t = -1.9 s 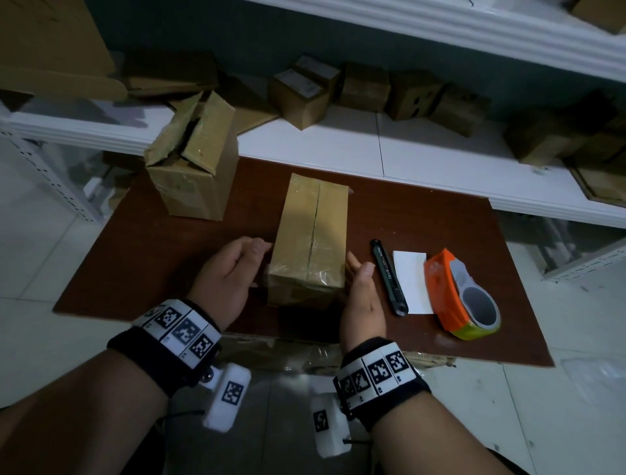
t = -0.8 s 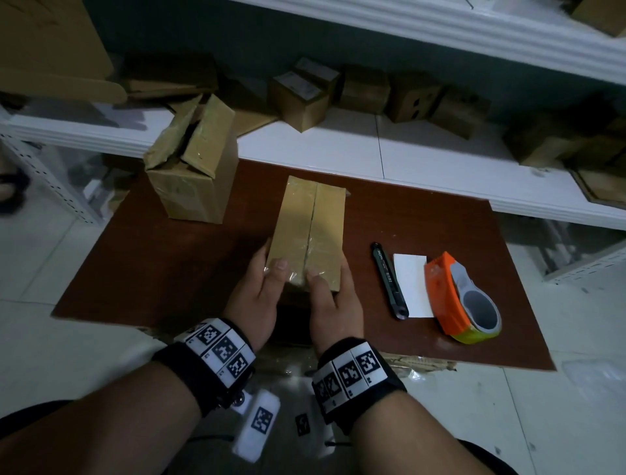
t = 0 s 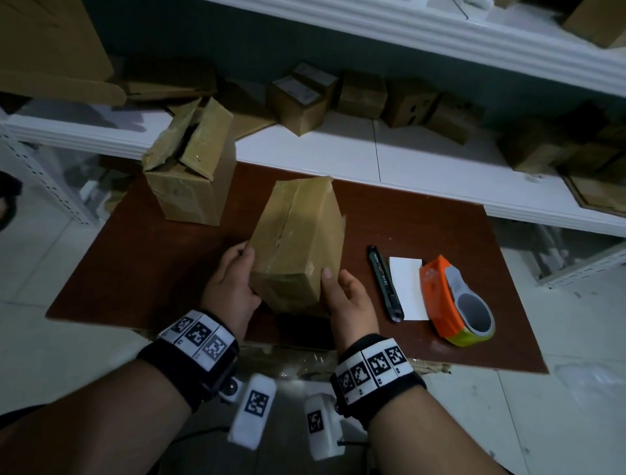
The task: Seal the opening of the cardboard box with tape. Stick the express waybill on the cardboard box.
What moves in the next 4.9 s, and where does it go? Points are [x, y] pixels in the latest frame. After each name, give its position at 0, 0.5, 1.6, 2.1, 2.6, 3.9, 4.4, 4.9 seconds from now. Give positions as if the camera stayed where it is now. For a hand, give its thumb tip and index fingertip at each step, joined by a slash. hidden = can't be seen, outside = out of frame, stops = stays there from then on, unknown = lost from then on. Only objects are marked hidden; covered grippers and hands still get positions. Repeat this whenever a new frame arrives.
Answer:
taped cardboard box: [296, 245] [309, 253] [309, 261] [310, 261] [311, 261] [309, 259] [310, 259] [312, 233]
printed express waybill: [408, 288] [408, 288] [414, 288] [422, 293] [407, 300] [404, 295] [408, 290] [398, 278]
black utility knife: [384, 283] [384, 283] [384, 283] [384, 283] [385, 285] [405, 280] stops
left hand: [251, 245]/[254, 239] [268, 248]/[278, 255] [274, 262]/[273, 235] [275, 262]/[274, 234] [275, 263]/[274, 234] [274, 262]/[272, 235] [275, 262]/[273, 234] [280, 263]/[276, 233]
right hand: [322, 271]/[338, 271] [319, 280]/[347, 257] [429, 299]/[443, 296] [400, 309]/[408, 311] [411, 311]/[439, 310] [386, 319]/[409, 299] [391, 309]/[393, 307] [442, 284]/[424, 292]

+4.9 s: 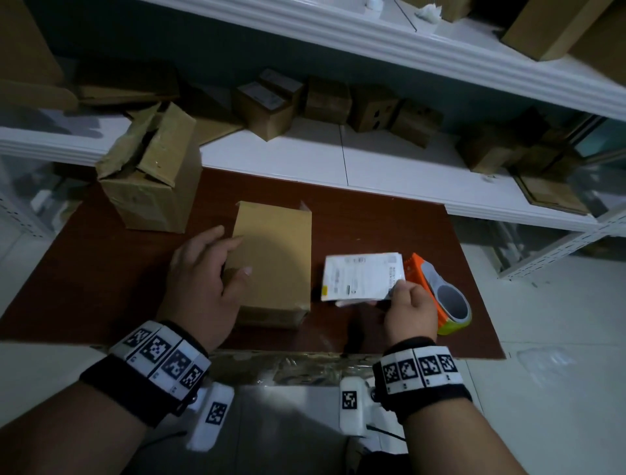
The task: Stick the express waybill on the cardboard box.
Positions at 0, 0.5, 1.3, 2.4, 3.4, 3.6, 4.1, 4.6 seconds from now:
printed express waybill: [362, 277] [296, 278] [279, 276] [270, 271] [272, 268] [274, 269] [271, 267] [271, 265]
left hand: [244, 268]/[240, 238] [275, 268]/[268, 241] [302, 319]/[302, 293] [295, 315]/[282, 305] [279, 298]/[276, 292] [279, 297]/[275, 287] [281, 295]/[280, 288] [272, 291]/[263, 273]
right hand: [404, 281]/[388, 289] [344, 272]/[330, 275] [317, 279]/[290, 283] [303, 296]/[280, 291] [294, 292]/[285, 302] [295, 292]/[284, 306] [296, 297]/[287, 308] [301, 296]/[299, 314]

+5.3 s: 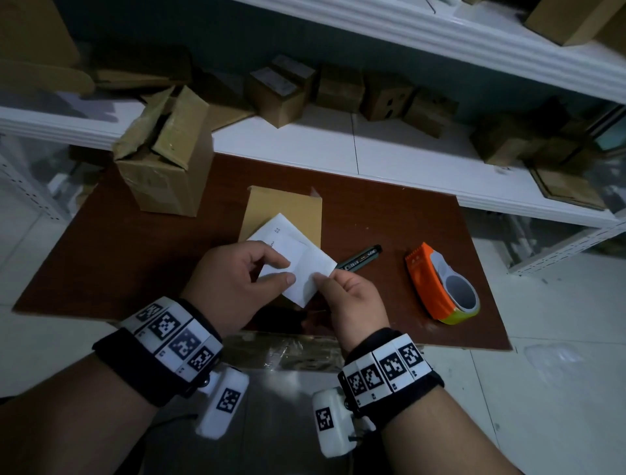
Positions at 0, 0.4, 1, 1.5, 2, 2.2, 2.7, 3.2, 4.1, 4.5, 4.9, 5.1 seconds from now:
taped cardboard box: [284, 215] [284, 215] [284, 215] [284, 215] [284, 215] [284, 215] [284, 215] [284, 215] [277, 258] [283, 261] stops
printed express waybill: [280, 253] [280, 250] [268, 253] [255, 240] [232, 223] [231, 219] [243, 213] [295, 260] [305, 266] [295, 268] [289, 254] [290, 258]
white label backing paper: [312, 271] [312, 276] [312, 267] [316, 264] [367, 255] [390, 262] [381, 271] [378, 261] stops
left hand: [291, 277]/[288, 263] [288, 276]/[272, 263] [277, 253]/[281, 251] [258, 241]/[235, 232] [229, 223]/[197, 209] [229, 220]/[192, 201] [246, 217]/[227, 196] [274, 286]/[279, 274] [248, 310]/[261, 264] [271, 255]/[268, 261] [268, 253]/[258, 266] [268, 258]/[260, 269]
right hand: [314, 276]/[307, 288] [311, 277]/[305, 282] [319, 273]/[310, 276] [332, 272]/[326, 278] [382, 268]/[369, 278] [400, 270]/[386, 281] [383, 257]/[367, 268] [316, 252]/[316, 263] [330, 241]/[324, 255] [317, 239]/[316, 255] [309, 248]/[325, 228] [307, 254]/[324, 235]

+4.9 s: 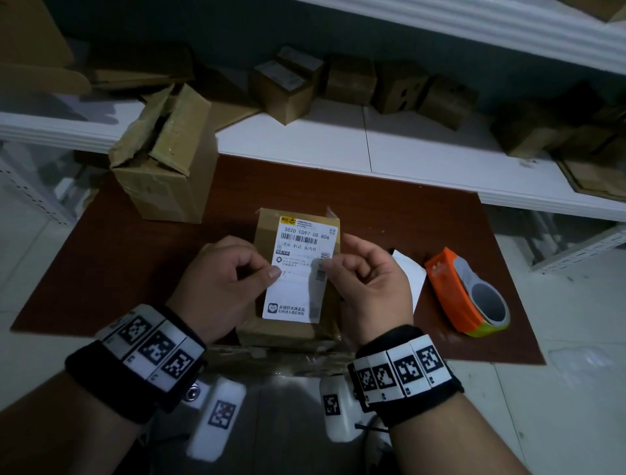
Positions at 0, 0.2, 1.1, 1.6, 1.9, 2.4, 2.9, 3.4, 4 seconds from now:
printed express waybill: [300, 269] [302, 272] [298, 276] [294, 281] stops
left hand: [277, 270]/[267, 284] [277, 273]/[269, 286] [280, 281]/[273, 272] [290, 288]/[293, 240] [286, 286]/[263, 223] [286, 282]/[285, 236] [280, 271]/[257, 222] [287, 287]/[285, 240] [288, 287]/[277, 227]
right hand: [322, 263]/[339, 239] [320, 268]/[338, 246] [317, 265]/[330, 256] [300, 283]/[309, 242] [303, 286]/[328, 237] [303, 274]/[310, 238] [291, 281]/[334, 234] [296, 325]/[330, 242] [301, 280]/[313, 242]

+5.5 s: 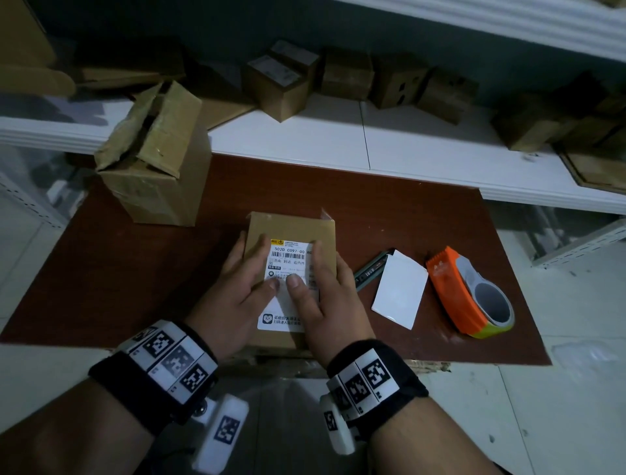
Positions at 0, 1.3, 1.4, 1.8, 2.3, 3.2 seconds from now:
taped cardboard box: [288, 280] [289, 281] [290, 282] [288, 280] [288, 277] [283, 265]
printed express waybill: [287, 284] [292, 285] [292, 285] [290, 283] [290, 280] [284, 265]
left hand: [276, 275]/[273, 231] [279, 289]/[278, 234] [287, 280]/[272, 230] [282, 273]/[270, 241] [296, 297]/[263, 237] [264, 288]/[263, 232]
right hand: [291, 278]/[316, 237] [301, 277]/[322, 237] [301, 277]/[323, 239] [300, 274]/[319, 252] [307, 270]/[332, 246] [293, 294]/[328, 242]

